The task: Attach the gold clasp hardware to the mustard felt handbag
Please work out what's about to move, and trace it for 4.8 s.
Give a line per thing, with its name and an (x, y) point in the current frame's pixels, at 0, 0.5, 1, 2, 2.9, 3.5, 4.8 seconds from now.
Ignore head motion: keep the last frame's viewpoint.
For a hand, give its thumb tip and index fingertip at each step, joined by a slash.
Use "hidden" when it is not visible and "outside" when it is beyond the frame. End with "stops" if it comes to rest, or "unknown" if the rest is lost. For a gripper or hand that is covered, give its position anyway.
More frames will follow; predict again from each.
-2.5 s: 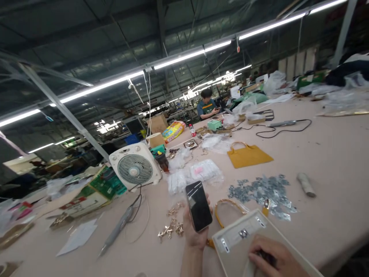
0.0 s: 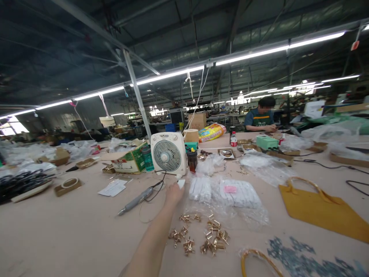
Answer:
white smartphone: (181, 183) (180, 183) (184, 185) (179, 194) stops
left hand: (183, 187)/(178, 186) (183, 187)/(177, 185) (187, 186)/(181, 186) outside outside outside outside

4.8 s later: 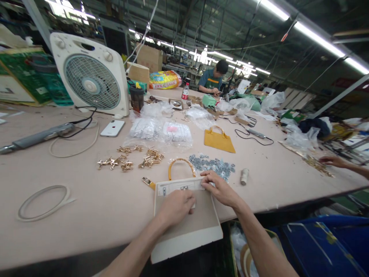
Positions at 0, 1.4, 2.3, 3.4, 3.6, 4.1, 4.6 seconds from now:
strip of white tape: (193, 205) (194, 204) (158, 237) (151, 247) (152, 249) (149, 248) (147, 249)
left hand: (193, 200)/(194, 209) (196, 211)/(199, 185) (193, 210)/(199, 207) (189, 207)/(186, 218) (189, 208)/(187, 217) (188, 208)/(187, 216) (188, 208)/(183, 218)
right hand: (204, 184)/(205, 188) (207, 195)/(204, 187) (198, 205)/(195, 206) (192, 208)/(188, 207) (193, 208)/(190, 208) (191, 207)/(189, 207) (189, 208)/(188, 211)

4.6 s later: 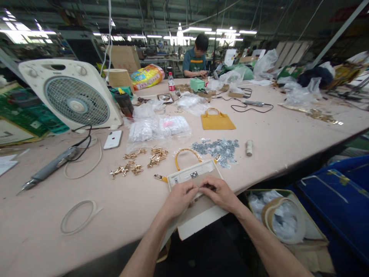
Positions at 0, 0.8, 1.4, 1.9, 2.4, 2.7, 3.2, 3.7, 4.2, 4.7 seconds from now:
strip of white tape: (171, 229) (169, 234) (193, 203) (194, 201) (194, 196) (174, 226) (170, 235) (166, 242) stops
left hand: (198, 189)/(197, 198) (196, 191)/(197, 198) (193, 199)/(195, 206) (194, 197)/(196, 203) (193, 192)/(198, 196) (189, 185)/(195, 189) (196, 190)/(198, 178) (192, 196)/(194, 177) (194, 194)/(198, 186) (195, 194)/(197, 202)
right hand: (199, 189)/(200, 191) (213, 181)/(213, 180) (189, 175)/(189, 178) (188, 174)/(187, 176) (190, 170)/(187, 167) (194, 166)/(190, 166) (208, 174)/(205, 168) (196, 196)/(189, 191) (198, 192)/(194, 194) (199, 193)/(197, 195)

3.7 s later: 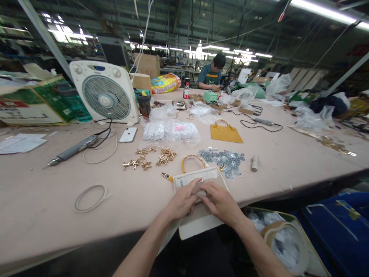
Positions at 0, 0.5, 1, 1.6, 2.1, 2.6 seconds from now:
strip of white tape: (171, 232) (171, 232) (172, 231) (199, 207) (198, 209) (196, 211)
left hand: (198, 196)/(201, 180) (201, 194)/(205, 189) (201, 194)/(202, 202) (200, 202)/(201, 206) (197, 208)/(200, 212) (195, 209)/(200, 212)
right hand: (202, 196)/(197, 190) (204, 193)/(200, 194) (205, 195)/(203, 196) (209, 186)/(206, 185) (179, 181)/(178, 182) (178, 181)/(176, 182)

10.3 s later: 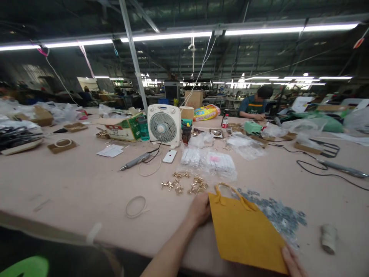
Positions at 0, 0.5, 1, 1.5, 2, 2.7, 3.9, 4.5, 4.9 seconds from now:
mustard felt handbag panel: (248, 233) (222, 241) (218, 254) (216, 256) (211, 259) (216, 252) (238, 227) (238, 232) (239, 232)
small gold clasp piece: hidden hidden hidden hidden hidden (204, 186) (226, 206) (220, 207) (219, 206)
left hand: (213, 200)/(217, 202) (198, 205)/(202, 208) (201, 217)/(204, 213) (196, 208)/(199, 209) (194, 213)/(199, 212) (208, 222)/(201, 219) (213, 200)/(210, 192) (211, 198)/(216, 194) (212, 199)/(218, 195)

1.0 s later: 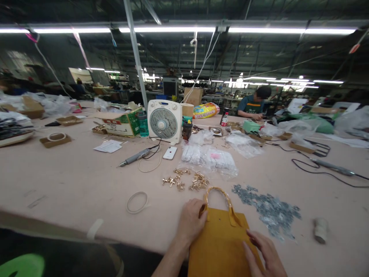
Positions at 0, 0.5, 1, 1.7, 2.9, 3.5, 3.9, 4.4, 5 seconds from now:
mustard felt handbag panel: (222, 245) (221, 247) (216, 250) (220, 243) (240, 219) (241, 224) (242, 224) (246, 224) (217, 237)
small gold clasp piece: hidden hidden hidden (207, 182) (229, 200) (223, 201) (222, 200) (218, 195) hidden
left hand: (204, 211)/(207, 207) (200, 202)/(203, 203) (198, 207)/(203, 206) (211, 215)/(204, 212) (217, 194)/(213, 187) (215, 192)/(219, 189) (216, 193)/(221, 190) (216, 193)/(220, 190) (199, 203)/(204, 201)
right hand: (243, 242)/(244, 229) (221, 221)/(218, 213) (210, 200)/(208, 195) (209, 182)/(207, 182) (231, 203)/(228, 200) (224, 205)/(223, 203) (224, 204)/(222, 200) (220, 203)/(217, 197) (216, 197)/(213, 191)

